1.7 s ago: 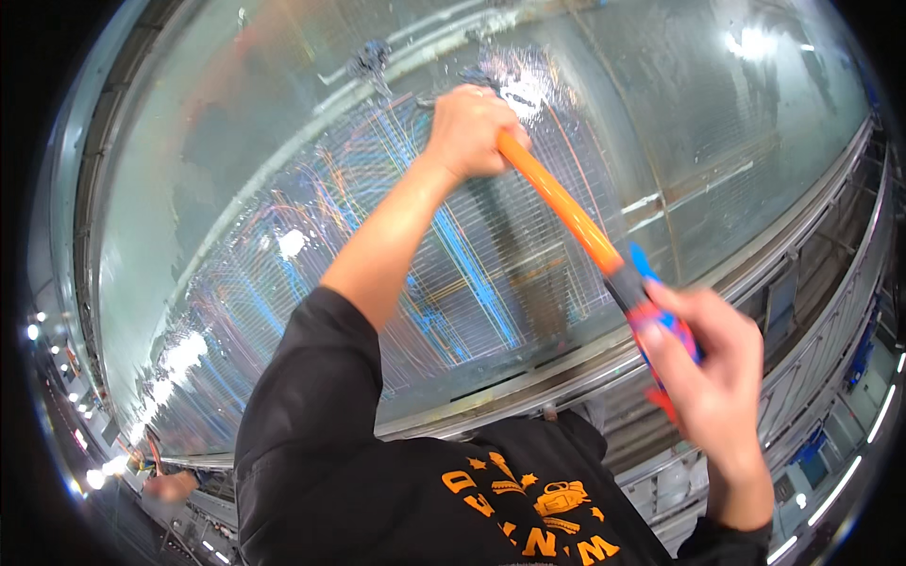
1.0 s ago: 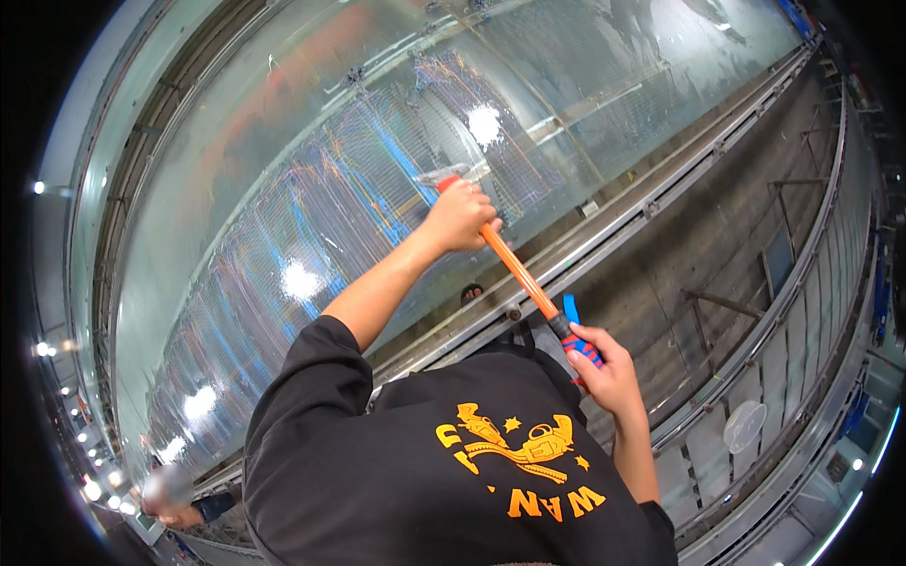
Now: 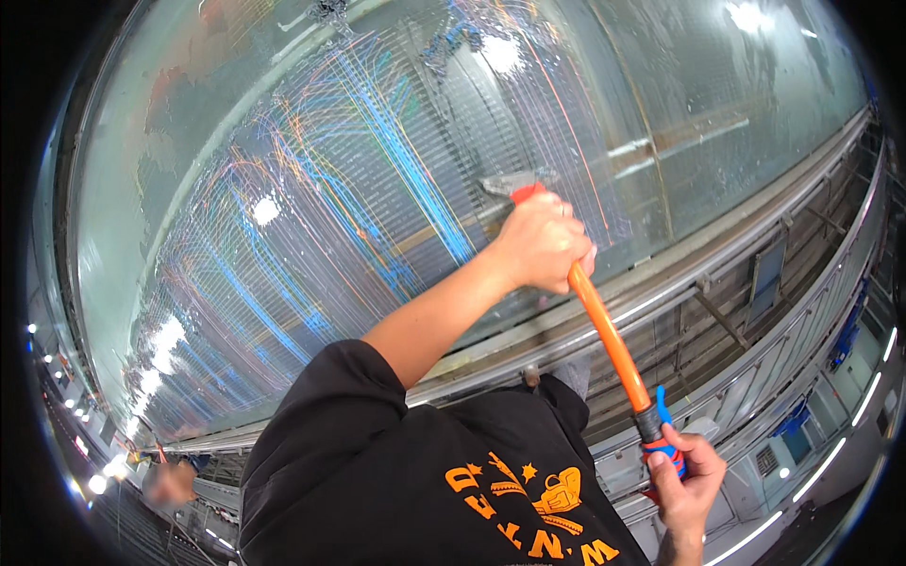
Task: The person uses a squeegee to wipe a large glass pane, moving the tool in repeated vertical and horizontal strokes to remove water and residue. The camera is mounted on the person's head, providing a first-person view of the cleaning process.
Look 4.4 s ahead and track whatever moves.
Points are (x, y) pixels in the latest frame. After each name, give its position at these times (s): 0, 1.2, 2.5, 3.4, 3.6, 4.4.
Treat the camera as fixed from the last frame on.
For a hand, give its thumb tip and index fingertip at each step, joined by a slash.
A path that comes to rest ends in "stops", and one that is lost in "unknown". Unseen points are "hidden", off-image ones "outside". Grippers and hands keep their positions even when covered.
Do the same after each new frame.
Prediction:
orange long-handled scraper: (607, 333) (600, 413) (624, 401) (632, 211) (618, 131) (626, 405)
left hand: (588, 251)/(562, 261) (598, 355)/(575, 355) (606, 333)/(587, 340) (578, 147)/(562, 148) (546, 69)/(518, 70) (622, 346)/(598, 339)
right hand: (652, 459)/(662, 437) (621, 490)/(631, 472) (652, 474)/(660, 457) (742, 369)/(740, 329) (750, 253)/(740, 233) (644, 477)/(653, 459)

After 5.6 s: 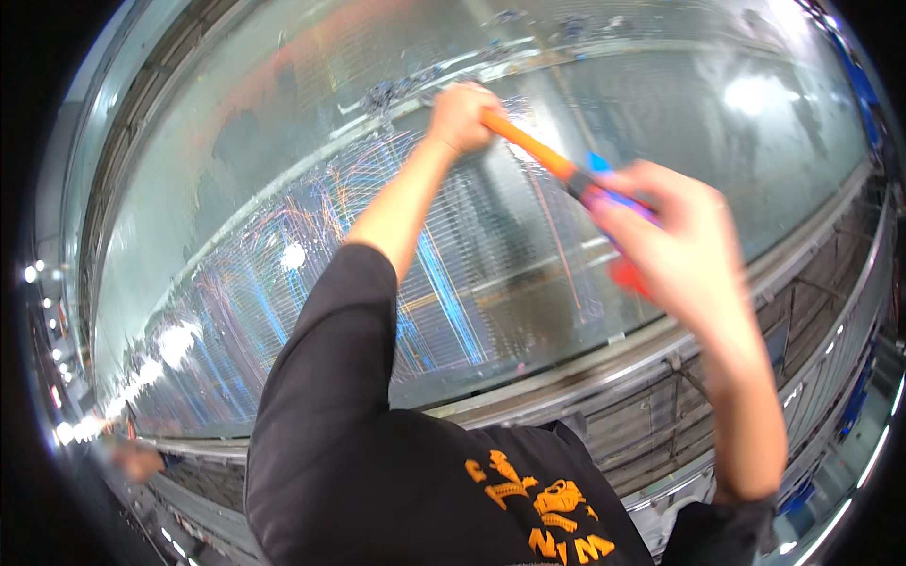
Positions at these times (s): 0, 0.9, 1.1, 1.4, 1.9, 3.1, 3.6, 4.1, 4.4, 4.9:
orange long-handled scraper: (541, 153) (618, 444) (622, 414) (615, 288) (583, 243) (585, 166) (575, 326) (633, 434) (649, 404) (639, 239)
left hand: (506, 117)/(489, 119) (604, 388)/(592, 389) (607, 356)/(588, 361) (580, 235)/(567, 236) (551, 180)/(537, 178) (533, 116)/(518, 120) (550, 264)/(534, 268) (618, 379)/(604, 382) (614, 362)/(615, 359) (586, 189)/(574, 188)
right hand: (614, 206)/(603, 199) (641, 514)/(648, 500) (658, 499)/(666, 485) (681, 392)/(687, 374) (633, 343)/(636, 320) (656, 241)/(655, 221) (624, 434)/(629, 402) (656, 512)/(665, 495) (695, 491)/(699, 475) (717, 314)/(713, 300)

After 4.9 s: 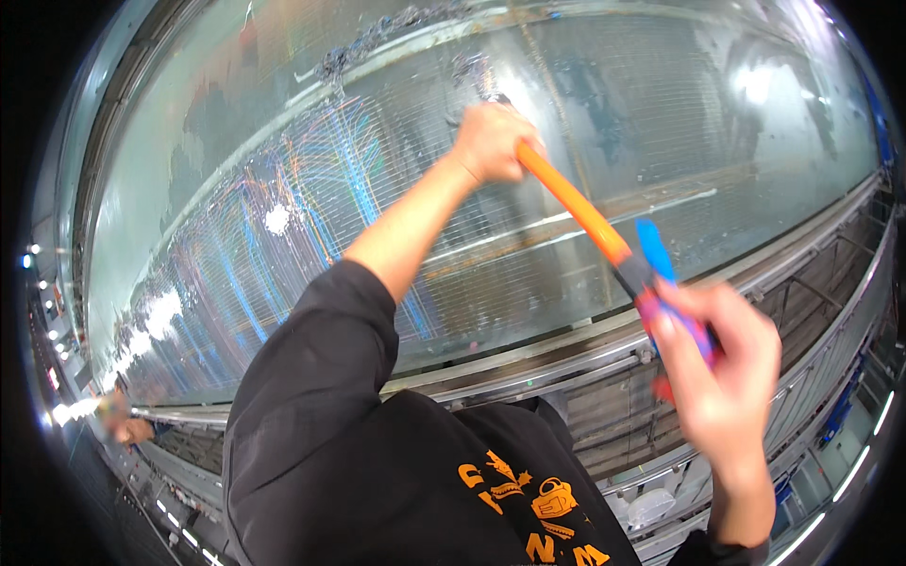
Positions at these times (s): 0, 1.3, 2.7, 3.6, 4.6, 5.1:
orange long-handled scraper: (583, 212) (622, 337) (597, 76) (594, 46) (559, 186) (623, 427)
left hand: (536, 155)/(522, 155) (586, 265)/(568, 274) (545, 70)/(545, 66) (539, 53)/(541, 46) (512, 135)/(500, 135) (615, 377)/(590, 371)
right hand: (667, 317)/(663, 298) (687, 431)/(687, 418) (712, 119)/(702, 129) (708, 40)/(713, 63) (629, 282)/(630, 276) (664, 503)/(672, 485)

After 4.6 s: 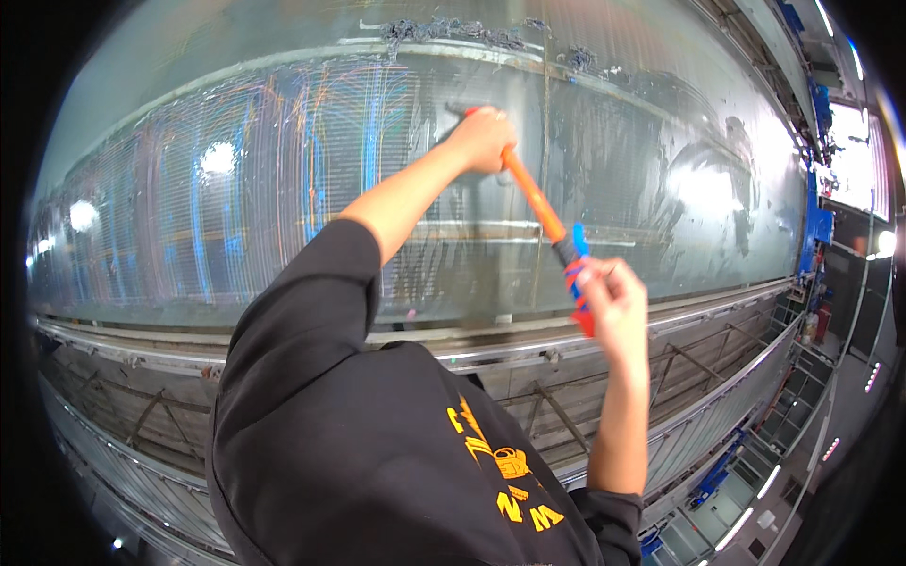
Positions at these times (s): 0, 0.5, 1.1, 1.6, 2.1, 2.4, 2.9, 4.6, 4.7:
orange long-handled scraper: (538, 202) (536, 411) (544, 407) (562, 403) (579, 374) (571, 347) (538, 388) (505, 120) (510, 128)
left hand: (506, 157)/(498, 153) (529, 371)/(510, 361) (521, 350)/(512, 354) (545, 348)/(529, 353) (553, 324)/(542, 329) (542, 298)/(531, 305) (510, 329)/(496, 339) (493, 95)/(480, 95) (498, 103)/(484, 102)
right hand: (581, 273)/(579, 273) (571, 486)/(579, 467) (578, 472)/(582, 460) (602, 467)/(604, 457) (622, 433)/(623, 426) (626, 409)/(625, 405) (591, 443)/(592, 438) (555, 187)/(561, 186) (548, 205)/(557, 197)

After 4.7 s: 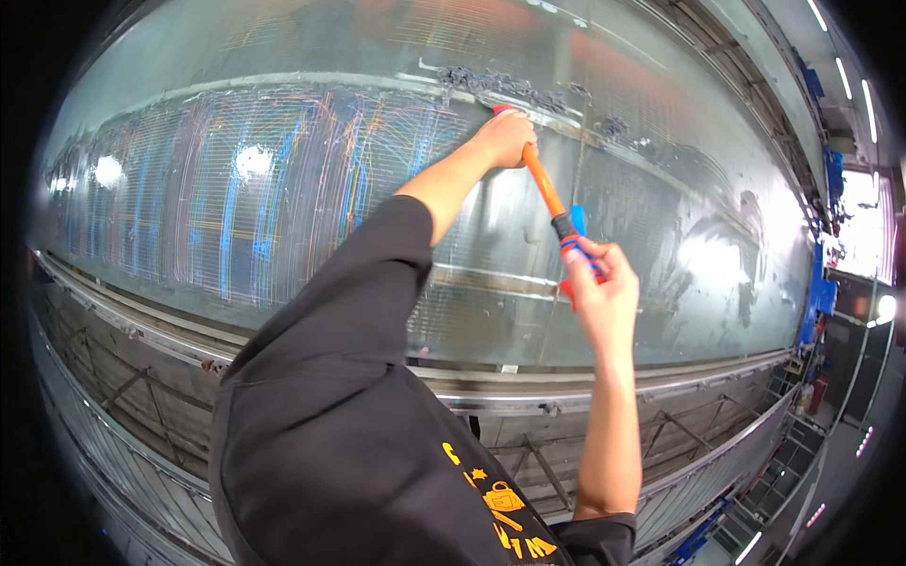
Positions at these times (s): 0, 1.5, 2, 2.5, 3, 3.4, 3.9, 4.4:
orange long-handled scraper: (545, 184) (347, 444) (248, 417) (227, 404) (213, 357) (226, 225) (226, 237) (229, 418)
left hand: (535, 156)/(522, 154) (346, 389)/(320, 380) (262, 378)/(246, 362) (252, 367)/(233, 352) (242, 308)/(223, 301) (265, 178)/(250, 176) (266, 193)/(255, 180) (250, 381)/(237, 368)
right hand: (574, 261)/(582, 255) (377, 522)/(390, 493) (252, 495)/(266, 477) (219, 469)/(233, 456) (200, 434)/(211, 420) (188, 309)/(208, 290) (186, 323)/(208, 302) (228, 485)/(240, 474)

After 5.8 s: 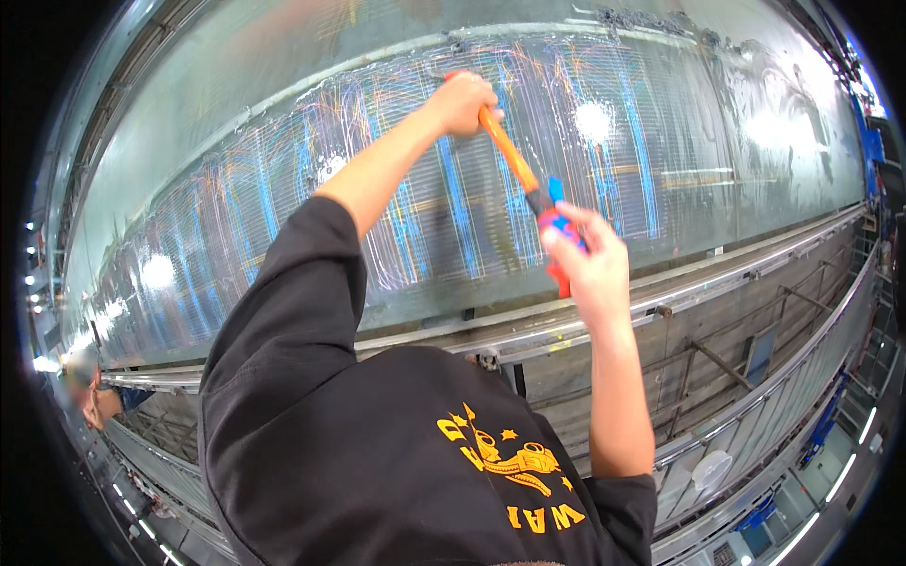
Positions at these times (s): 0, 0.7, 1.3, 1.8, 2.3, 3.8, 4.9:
orange long-handled scraper: (514, 157) (543, 398) (524, 208) (523, 189) (532, 392) (521, 354) (542, 178)
left hand: (501, 119)/(481, 114) (550, 352)/(523, 343) (512, 153)/(492, 153) (522, 146)/(505, 121) (542, 342)/(529, 293) (495, 285)/(499, 266) (528, 127)/(506, 130)
right hand: (547, 239)/(558, 211) (557, 478)/(573, 456) (560, 304)/(568, 272) (545, 301)/(563, 262) (539, 487)/(558, 457) (543, 453)/(554, 421) (590, 257)/(588, 232)

